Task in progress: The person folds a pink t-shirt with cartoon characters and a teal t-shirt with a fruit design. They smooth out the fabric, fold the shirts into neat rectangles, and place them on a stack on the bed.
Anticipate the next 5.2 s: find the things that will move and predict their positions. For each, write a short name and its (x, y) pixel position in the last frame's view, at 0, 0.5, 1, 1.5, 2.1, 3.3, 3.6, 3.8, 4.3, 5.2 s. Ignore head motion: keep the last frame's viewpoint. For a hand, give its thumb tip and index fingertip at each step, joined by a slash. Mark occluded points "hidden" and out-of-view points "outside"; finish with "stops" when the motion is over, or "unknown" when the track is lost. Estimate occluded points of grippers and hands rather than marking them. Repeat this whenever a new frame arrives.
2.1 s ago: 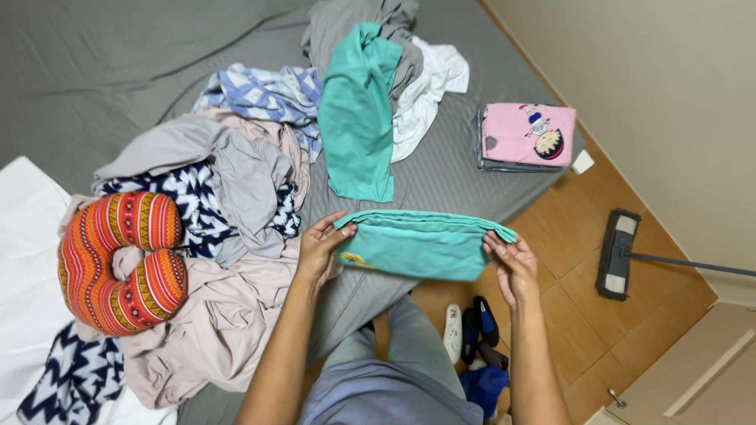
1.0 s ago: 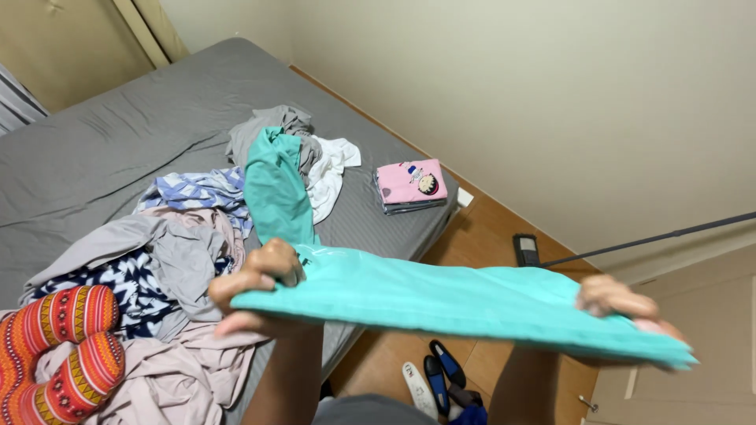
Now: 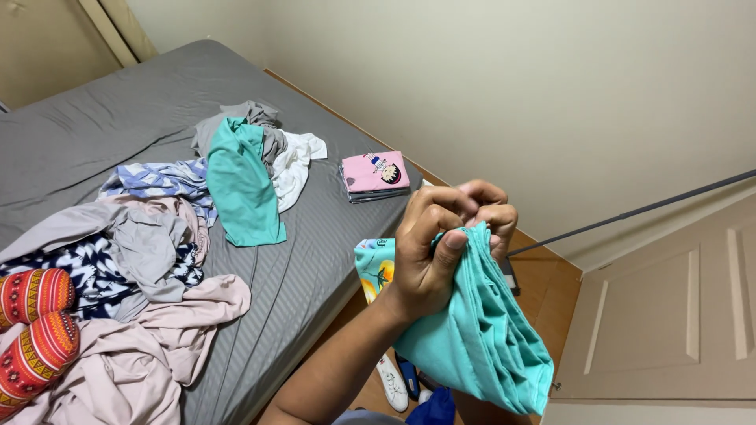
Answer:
teal cloth with yellow print: (472, 325) (372, 239) (365, 248) (406, 256) (475, 208) (359, 210) (316, 209) (298, 203) (282, 214) (275, 219)
left hand: (462, 235)/(460, 237) (367, 190)/(356, 204) (323, 271)/(322, 216) (334, 265)/(341, 237) (424, 232)/(438, 207) (326, 236)/(313, 219) (283, 206)/(270, 178) (290, 218)/(287, 199) (243, 222)/(260, 173) (225, 196)/(226, 195)
right hand: (482, 226)/(475, 218) (446, 217)/(410, 190) (416, 259)/(415, 245) (475, 279)/(477, 273) (488, 233)/(537, 187) (397, 196)/(411, 192) (361, 177)/(373, 179) (333, 170)/(350, 158) (325, 240)/(315, 227) (338, 245)/(337, 233)

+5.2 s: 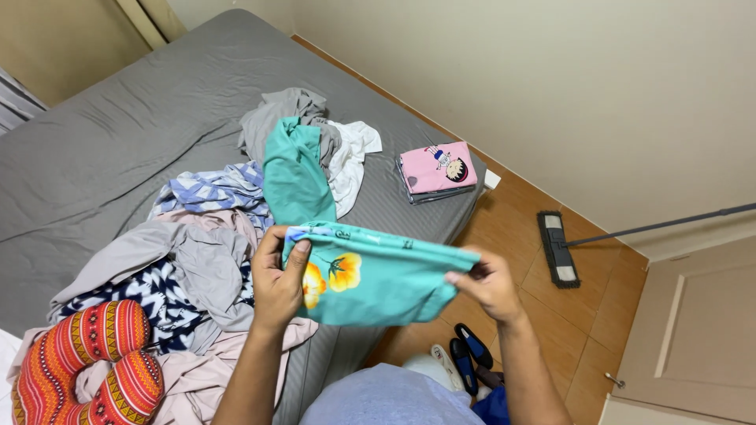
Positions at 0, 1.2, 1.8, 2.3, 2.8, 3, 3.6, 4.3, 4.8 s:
teal cloth with yellow print: (376, 274) (447, 170) (444, 175) (440, 181) (452, 184) stops
teal cloth with yellow print: (295, 172) (295, 172) (295, 172) (295, 172) (295, 172) (295, 172) (317, 220) (358, 273) (536, 357)
left hand: (313, 244)/(312, 240) (411, 185)/(402, 189) (434, 194)/(420, 180) (432, 199)/(412, 188) (425, 198)/(405, 182) (404, 214)/(382, 197) (359, 343)/(326, 329) (382, 232)/(357, 182) (484, 305)/(481, 291)
right hand: (440, 291)/(435, 273) (474, 172)/(480, 169) (434, 187)/(435, 174) (452, 183)/(458, 170) (451, 183)/(457, 167) (447, 184)/(453, 165) (331, 169)/(351, 155) (406, 210)/(397, 201) (578, 317)/(567, 286)

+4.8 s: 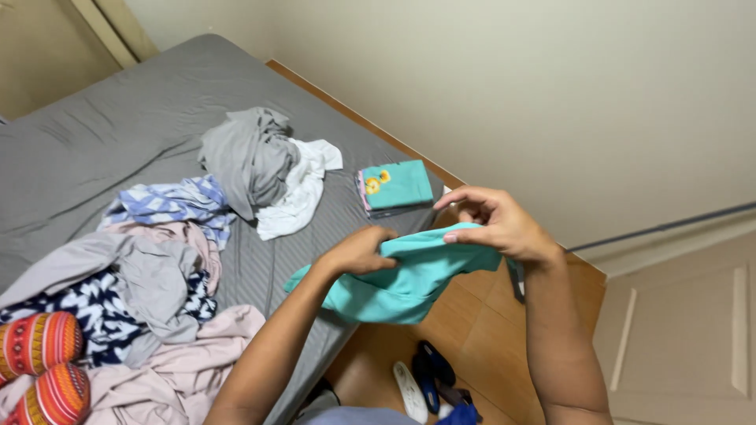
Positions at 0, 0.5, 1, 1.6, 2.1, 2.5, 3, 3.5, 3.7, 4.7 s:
teal cloth with yellow print: (402, 277) (477, 346) (475, 367) (358, 277) (316, 232) (288, 215) (310, 206) (287, 261) (275, 263) (446, 287)
left hand: (392, 262)/(393, 251) (409, 334)/(412, 330) (432, 345)/(422, 331) (286, 254)/(277, 244) (213, 238)/(188, 242) (127, 201)/(116, 197) (250, 205)/(250, 204) (265, 195)/(260, 189) (270, 218)/(269, 199) (360, 282)/(375, 264)
right hand: (447, 243)/(437, 216) (568, 311)/(561, 278) (526, 336)/(512, 303) (486, 220)/(483, 209) (466, 132)/(471, 129) (449, 144)/(448, 146) (415, 110)/(422, 108) (311, 252)/(307, 247) (339, 212)/(329, 228) (565, 232)/(553, 253)

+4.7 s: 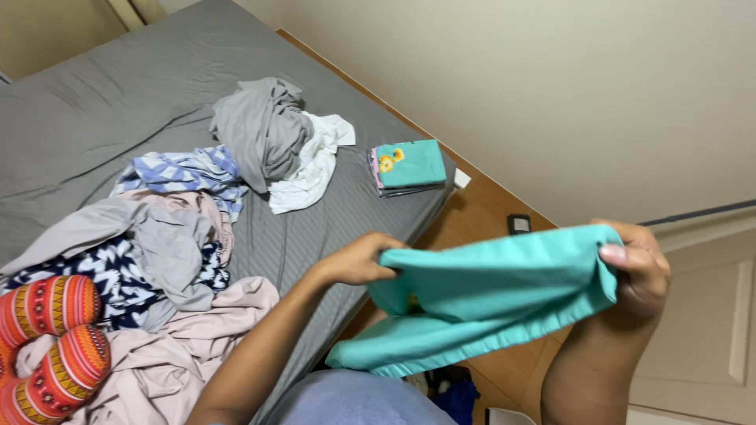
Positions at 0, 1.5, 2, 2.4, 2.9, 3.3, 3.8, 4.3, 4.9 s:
teal cloth with yellow print: (490, 295) (346, 193) (330, 264) (342, 296) (334, 271) (331, 240) (329, 245) (327, 246) (324, 232)
left hand: (390, 280)/(405, 264) (222, 270)/(212, 254) (279, 379)/(270, 374) (279, 414)/(274, 408) (249, 319)/(246, 315) (242, 227)/(240, 226) (257, 219)/(254, 218) (264, 226)/(262, 225) (239, 218)/(239, 220)
right hand: (615, 249)/(598, 268) (523, 215)/(517, 205) (438, 332)/(436, 330) (448, 362)/(446, 359) (457, 295)/(453, 291) (414, 212)/(413, 210) (392, 204)/(394, 205) (375, 200)/(375, 199) (394, 191)/(393, 192)

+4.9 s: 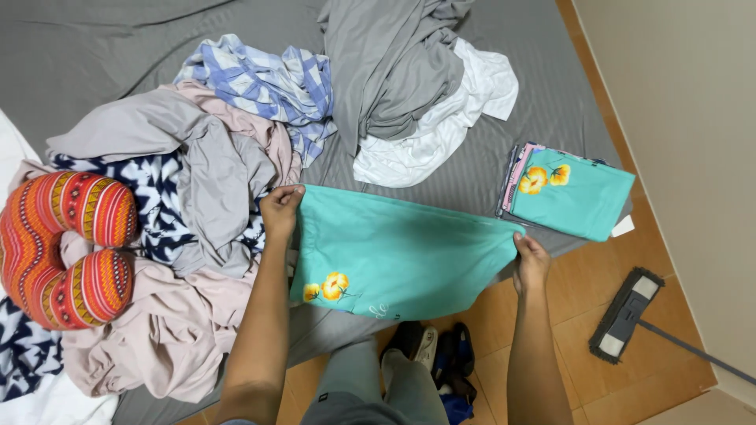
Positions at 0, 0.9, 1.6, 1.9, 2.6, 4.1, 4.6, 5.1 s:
teal cloth with yellow print: (399, 254) outside outside outside outside outside outside outside
left hand: (303, 190)/(302, 188) (322, 366)/(319, 360) outside (201, 420)/(195, 383) outside/(173, 414) outside outside outside/(229, 419)
right hand: (516, 234)/(514, 232) outside outside outside outside outside outside outside

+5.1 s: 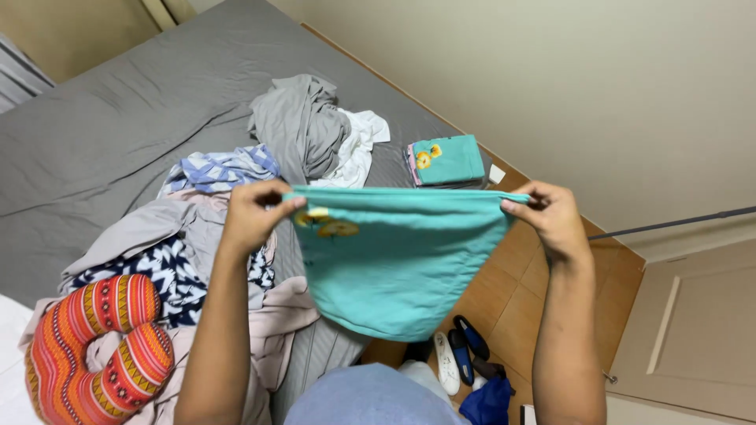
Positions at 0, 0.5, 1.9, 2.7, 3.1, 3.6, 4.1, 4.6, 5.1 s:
teal cloth with yellow print: (396, 254) (377, 165) (364, 269) (365, 246) (367, 257) (365, 262) (366, 264) (363, 274) (367, 200)
left hand: (300, 202)/(294, 202) (286, 125)/(276, 118) (313, 301)/(311, 297) (314, 224)/(311, 229) (315, 228)/(311, 233) (318, 233)/(312, 228) (315, 231)/(315, 231) (319, 244)/(311, 243) (312, 237)/(313, 228)
right hand: (504, 201)/(509, 196) (501, 140)/(501, 135) (436, 328)/(435, 322) (414, 229)/(417, 231) (406, 234)/(410, 236) (407, 242)/(414, 236) (411, 241)/(413, 241) (403, 254)/(407, 248) (436, 220)/(428, 209)

